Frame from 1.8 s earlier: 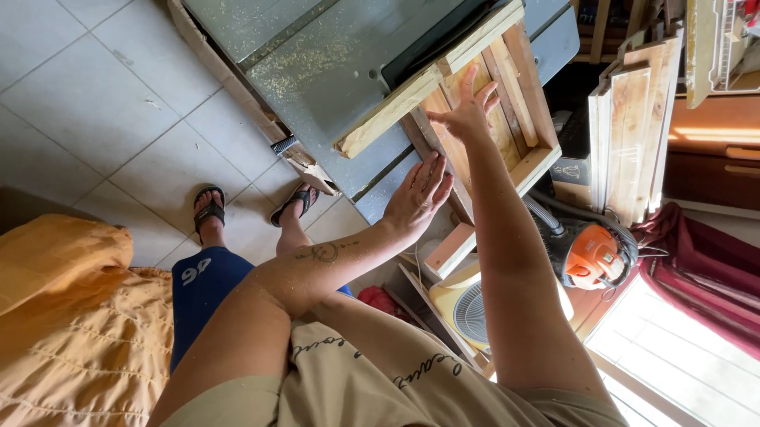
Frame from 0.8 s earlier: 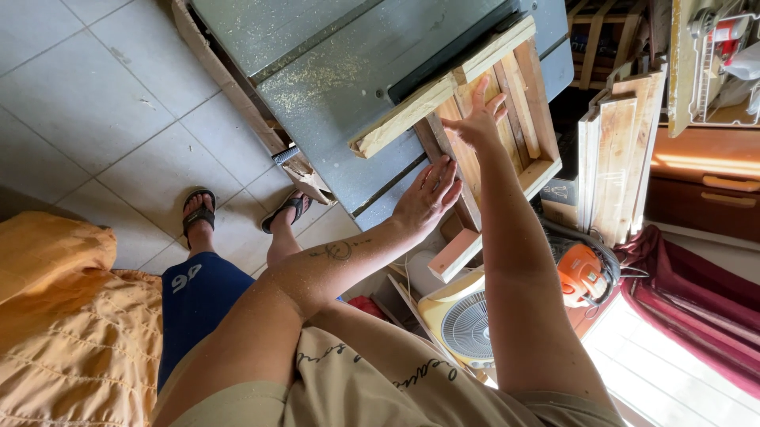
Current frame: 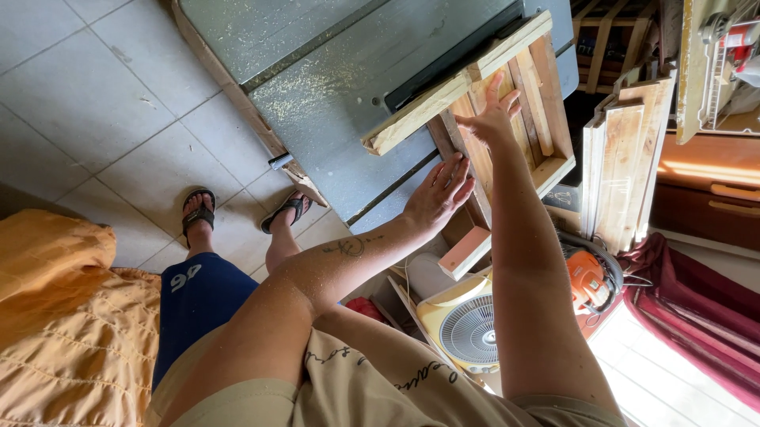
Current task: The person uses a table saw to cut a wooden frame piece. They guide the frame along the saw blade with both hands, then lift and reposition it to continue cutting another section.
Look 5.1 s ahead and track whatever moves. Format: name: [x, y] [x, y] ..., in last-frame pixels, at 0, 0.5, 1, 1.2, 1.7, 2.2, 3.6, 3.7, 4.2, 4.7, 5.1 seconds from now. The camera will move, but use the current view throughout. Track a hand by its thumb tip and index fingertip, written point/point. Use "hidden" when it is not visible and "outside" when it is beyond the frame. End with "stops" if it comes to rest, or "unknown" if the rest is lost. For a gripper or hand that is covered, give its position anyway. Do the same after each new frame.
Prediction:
wooden frame piece: [501, 123] [510, 115] [518, 109] [520, 106] [526, 100] [532, 94] [545, 84] [546, 83] [552, 79] [555, 77] [558, 74]
left hand: [445, 207]/[474, 179] [450, 200]/[483, 170] [462, 192]/[491, 162] [465, 191]/[493, 161] [466, 182]/[498, 156] [470, 177]/[505, 149] [483, 164]/[519, 138] [486, 162]/[520, 137] [489, 157]/[525, 133] [489, 154]/[529, 129] [497, 147]/[532, 125]
right hand: [453, 118]/[504, 74] [463, 111]/[513, 65] [472, 104]/[521, 59] [474, 103]/[524, 57] [480, 97]/[530, 52] [487, 93]/[536, 46] [502, 79]/[554, 34] [503, 78]/[555, 34] [508, 74]/[560, 30] [509, 69]/[563, 27] [513, 68]/[568, 25]

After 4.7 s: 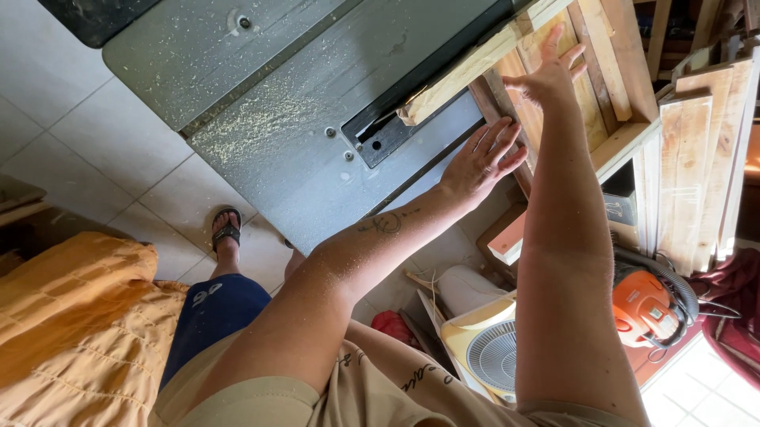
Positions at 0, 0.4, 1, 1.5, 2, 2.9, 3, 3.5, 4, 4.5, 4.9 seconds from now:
wooden frame piece: [556, 85] [560, 82] [561, 79] [565, 76] [568, 70] [577, 62] [579, 60] [575, 65] [538, 121] [487, 164] [467, 192]
left hand: [484, 177]/[526, 148] [493, 169]/[529, 145] [491, 169]/[530, 141] [484, 168]/[531, 136] [491, 167]/[535, 131] [499, 163]/[544, 123] [501, 161]/[547, 122] [503, 166]/[542, 124] [473, 211]/[503, 184] [460, 219]/[457, 220] [438, 262]/[436, 256]
right hand: [502, 81]/[565, 25] [506, 78]/[571, 22] [505, 75]/[572, 20] [502, 69]/[571, 16] [503, 64]/[571, 15] [514, 57]/[579, 6] [516, 55]/[583, 4] [515, 60]/[583, 8] [471, 122]/[536, 66] [462, 166]/[512, 139] [489, 275]/[497, 271]

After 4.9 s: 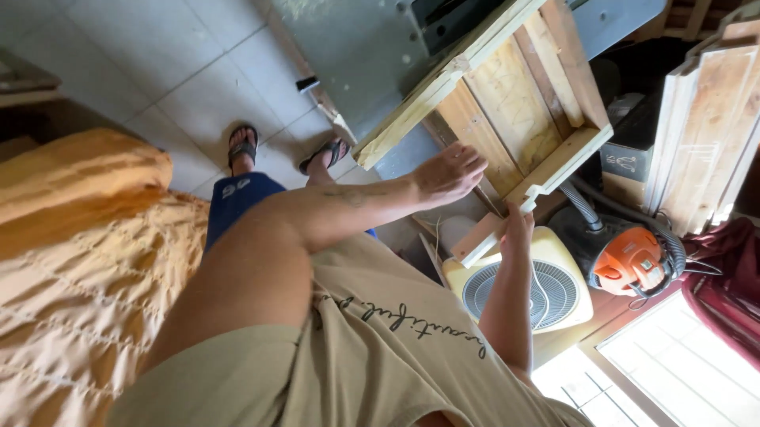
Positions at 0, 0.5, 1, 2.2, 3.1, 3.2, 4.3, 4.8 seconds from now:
wooden frame piece: [499, 119] [478, 150] [465, 160] [485, 158] [475, 158] [475, 157] [469, 157] [462, 141]
black crank handle of the table saw: [306, 84] [306, 84] [306, 84] [306, 84] [321, 70] [319, 67] [281, 35] [281, 35]
left hand: [468, 175]/[466, 170] [352, 196]/[351, 159] [346, 202]/[339, 189] [330, 175]/[311, 169] [325, 73]/[313, 75] [322, 70]/[310, 70] [274, 75]/[264, 64] [417, 204]/[437, 175]
right hand: [508, 200]/[514, 200] [493, 222]/[499, 217] [478, 232]/[479, 233] [476, 233]/[471, 236] [477, 236]/[480, 246] [477, 236]/[479, 246] [470, 238]/[472, 247] [470, 220]/[517, 224]

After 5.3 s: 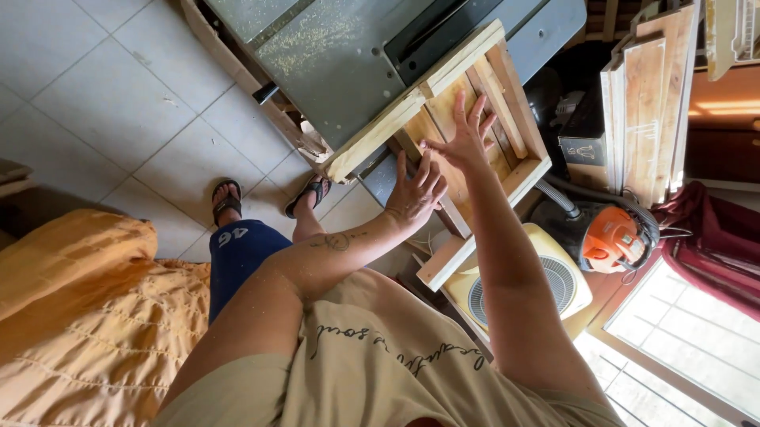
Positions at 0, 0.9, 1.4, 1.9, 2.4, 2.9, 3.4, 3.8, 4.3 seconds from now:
wooden frame piece: [454, 142] [486, 98] [495, 78] [501, 73] [507, 65] [512, 59] [517, 52] [523, 47] [529, 43]
left hand: [436, 208]/[437, 179] [462, 160]/[469, 145] [470, 139]/[478, 132] [480, 129]/[484, 124] [484, 122]/[490, 116] [487, 118]/[493, 111] [492, 111]/[498, 105] [500, 102]/[504, 98] [506, 99]/[509, 94]
right hand: [414, 145]/[459, 90] [442, 114]/[485, 51] [452, 99]/[494, 34] [458, 89]/[502, 26] [464, 80]/[508, 19] [468, 74]/[513, 14] [475, 68]/[519, 7] [482, 63]/[525, 2] [487, 58]/outside

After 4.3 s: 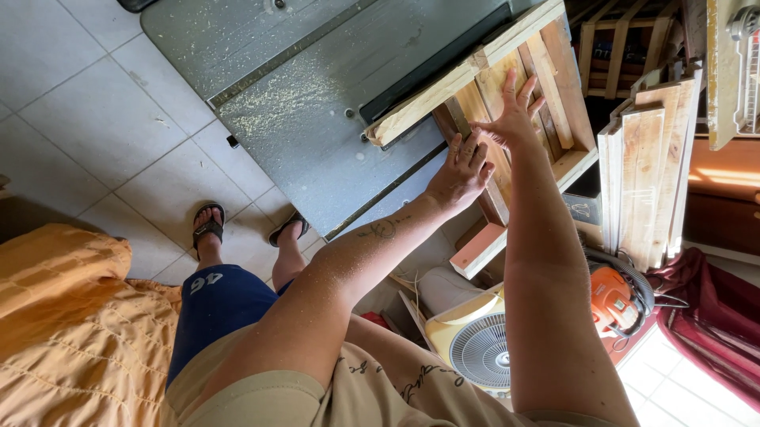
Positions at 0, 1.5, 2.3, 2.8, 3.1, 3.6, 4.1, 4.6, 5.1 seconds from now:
wooden frame piece: [511, 116] [524, 107] [530, 101] [535, 99] [538, 96] [542, 93] [547, 90] stops
left hand: [483, 170]/[487, 166] [492, 159]/[498, 153] [495, 155]/[505, 148] [500, 154]/[510, 143] [503, 152]/[513, 140] [506, 151]/[519, 136] [510, 149]/[521, 133] stops
right hand: [468, 125]/[516, 69] [481, 115]/[528, 57] [485, 109]/[535, 52] [489, 104]/[539, 49] [491, 101]/[541, 46] [495, 99]/[545, 42] [499, 95]/[549, 40] stops

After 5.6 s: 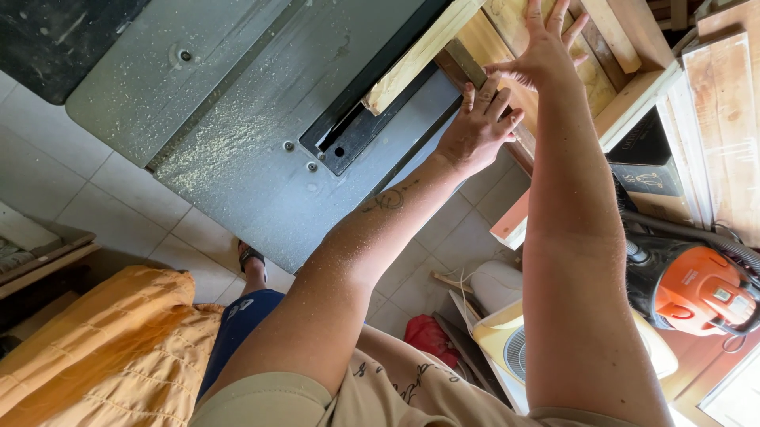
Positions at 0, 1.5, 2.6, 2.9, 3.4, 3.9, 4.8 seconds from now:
wooden frame piece: [545, 55] [531, 80] [445, 241] [403, 267] [372, 321] [364, 324] [2, 219]
left hand: [511, 136]/[519, 111] [499, 162]/[511, 136] [270, 323]/[247, 280] [265, 355]/[272, 319] [211, 421]/[227, 366] outside/[212, 409] outside
right hand: [482, 70]/outside [472, 102]/[525, 19] [474, 323]/[476, 326] [464, 336]/[464, 341] [435, 389]/[433, 389] [423, 375]/[415, 367] [227, 263]/[219, 248]

